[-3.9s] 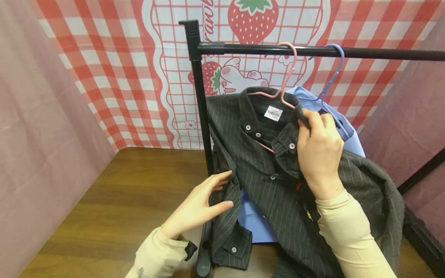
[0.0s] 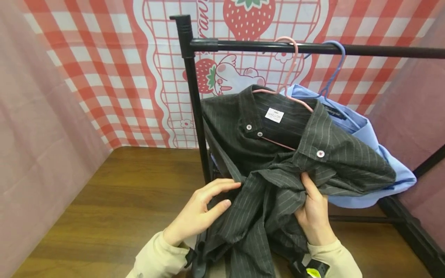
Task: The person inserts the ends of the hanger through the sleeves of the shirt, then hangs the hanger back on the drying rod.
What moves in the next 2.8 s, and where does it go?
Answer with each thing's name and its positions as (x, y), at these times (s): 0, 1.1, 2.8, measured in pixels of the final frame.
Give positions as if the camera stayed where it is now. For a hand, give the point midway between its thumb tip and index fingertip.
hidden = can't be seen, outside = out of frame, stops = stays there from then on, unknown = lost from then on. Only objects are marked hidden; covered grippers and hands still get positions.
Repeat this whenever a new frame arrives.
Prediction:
left hand: (239, 193) (247, 209) unknown

